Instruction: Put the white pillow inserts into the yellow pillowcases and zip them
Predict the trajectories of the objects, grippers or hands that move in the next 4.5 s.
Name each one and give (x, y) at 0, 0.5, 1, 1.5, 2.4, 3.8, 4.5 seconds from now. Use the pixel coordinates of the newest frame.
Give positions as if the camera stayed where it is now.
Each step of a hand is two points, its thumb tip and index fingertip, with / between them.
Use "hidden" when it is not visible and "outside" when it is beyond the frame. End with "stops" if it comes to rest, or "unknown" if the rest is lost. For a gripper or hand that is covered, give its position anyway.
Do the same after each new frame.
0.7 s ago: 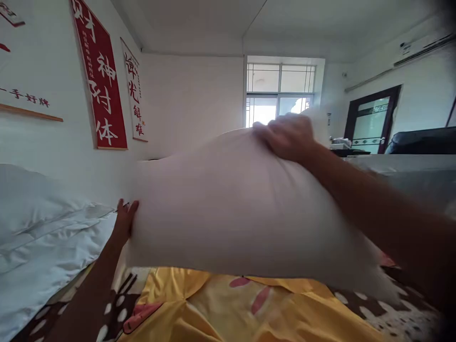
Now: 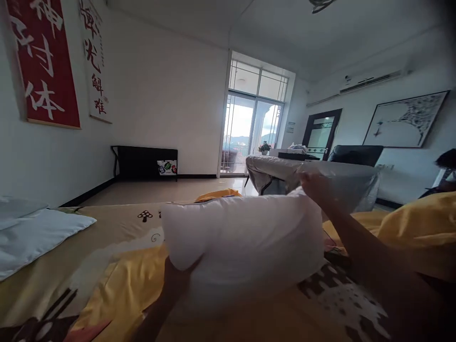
white pillow insert: (246, 247) (233, 246) (258, 267) (267, 242) (248, 235) hidden (252, 262)
yellow pillowcase with carrot print: (192, 309) (192, 309) (192, 309) (192, 309) (192, 309) (185, 303) (142, 329)
left hand: (197, 252)/(184, 247) (184, 269)/(180, 248) (170, 254)/(169, 260) (168, 266)/(168, 269) (176, 260)/(181, 238) (171, 273)/(175, 264) (168, 262)/(167, 269)
right hand: (290, 171)/(287, 181) (174, 209)/(190, 217) (192, 294)/(179, 282) (194, 287)/(185, 263) (199, 256)/(191, 235) unknown

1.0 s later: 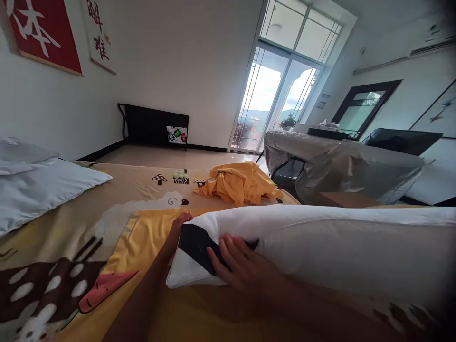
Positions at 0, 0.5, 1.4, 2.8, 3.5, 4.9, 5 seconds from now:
white pillow insert: (306, 249) (314, 224) (287, 213) hidden (297, 243) (316, 251) (321, 250)
yellow pillowcase with carrot print: (192, 299) (192, 299) (192, 299) (216, 272) (171, 289) (189, 316) (190, 319)
left hand: (193, 219)/(192, 225) (190, 230)/(190, 233) (201, 226)/(206, 205) (194, 238)/(197, 230) (190, 227)/(190, 233) unknown
right hand: (228, 266)/(211, 251) (220, 255)/(212, 231) (222, 225)/(214, 204) unknown

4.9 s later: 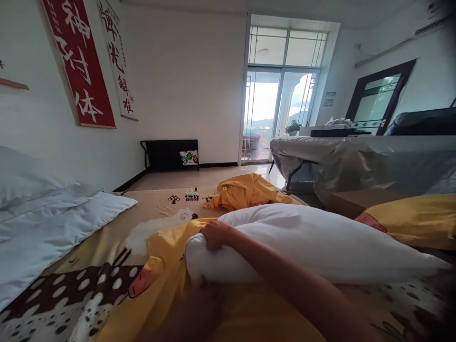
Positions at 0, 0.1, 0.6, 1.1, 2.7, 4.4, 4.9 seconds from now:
white pillow insert: (303, 245) (308, 243) (319, 251) (311, 252) (300, 258) hidden (290, 260)
yellow pillowcase with carrot print: (191, 296) (191, 297) (217, 314) (201, 304) (194, 309) (168, 280) (173, 287)
right hand: (213, 245)/(207, 238) (214, 246)/(208, 239) (202, 230)/(202, 221) (213, 277)/(198, 261) (255, 301)/(247, 296) unknown

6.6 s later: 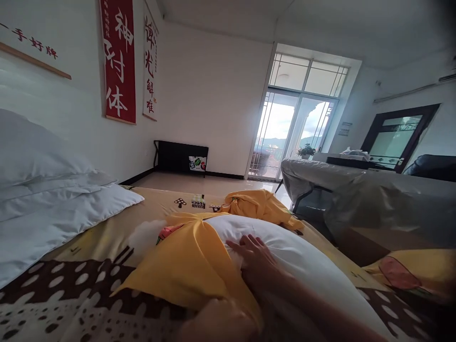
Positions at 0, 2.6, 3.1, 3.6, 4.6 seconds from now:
white pillow insert: (285, 266) (261, 259) stops
yellow pillowcase with carrot print: hidden (199, 266) (200, 264) (209, 266) (213, 267)
right hand: (243, 269)/(228, 243) (174, 245)/(183, 242) (190, 270)/(187, 272) (169, 209)/(165, 213) (172, 214)/(172, 220)

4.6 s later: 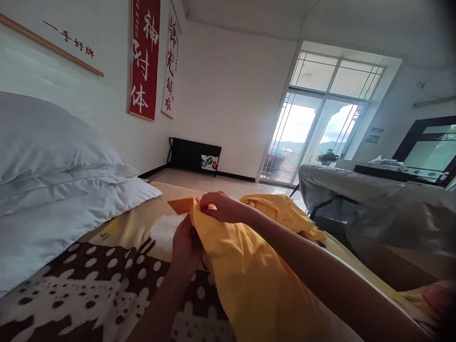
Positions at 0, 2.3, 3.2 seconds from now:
yellow pillowcase with carrot print: (249, 271) (232, 261) (238, 279)
right hand: (203, 212)/(203, 218) (212, 283)/(212, 286) (192, 214)/(200, 223)

